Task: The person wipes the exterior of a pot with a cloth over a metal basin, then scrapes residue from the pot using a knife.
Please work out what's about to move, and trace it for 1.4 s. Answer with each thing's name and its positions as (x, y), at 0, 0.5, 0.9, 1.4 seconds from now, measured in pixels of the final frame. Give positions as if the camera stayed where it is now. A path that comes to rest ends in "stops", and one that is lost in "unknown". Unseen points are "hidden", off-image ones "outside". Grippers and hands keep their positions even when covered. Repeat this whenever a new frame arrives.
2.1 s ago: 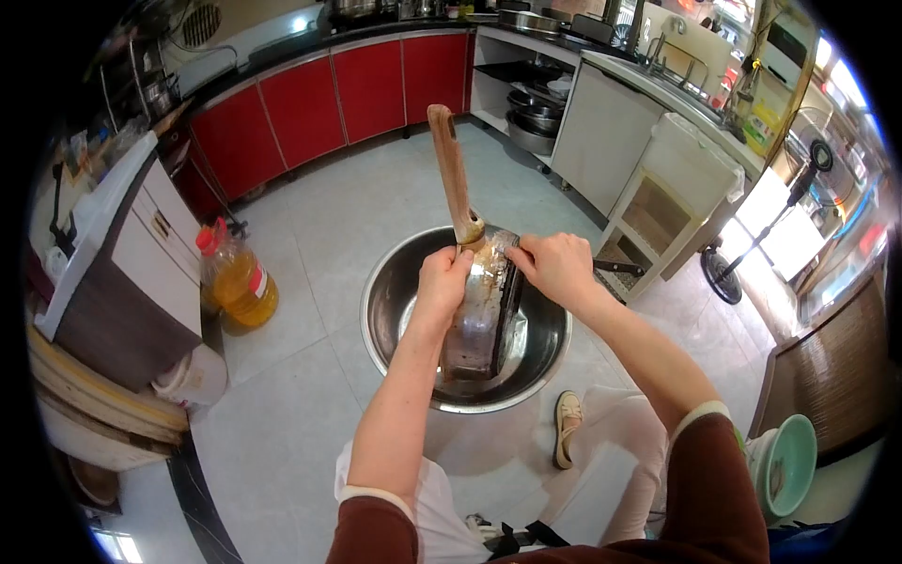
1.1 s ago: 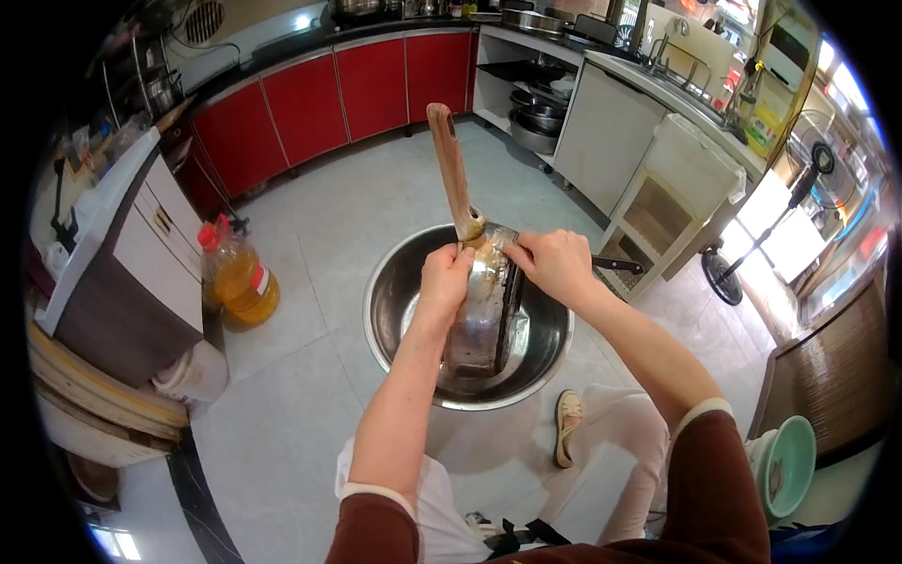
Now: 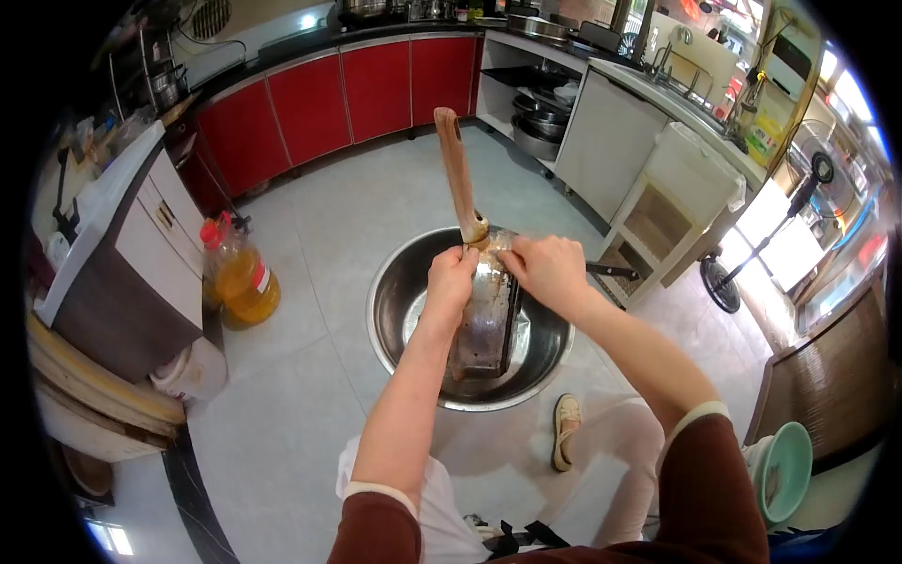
black-handled knife: (593, 268) (590, 270) (595, 261) (600, 250)

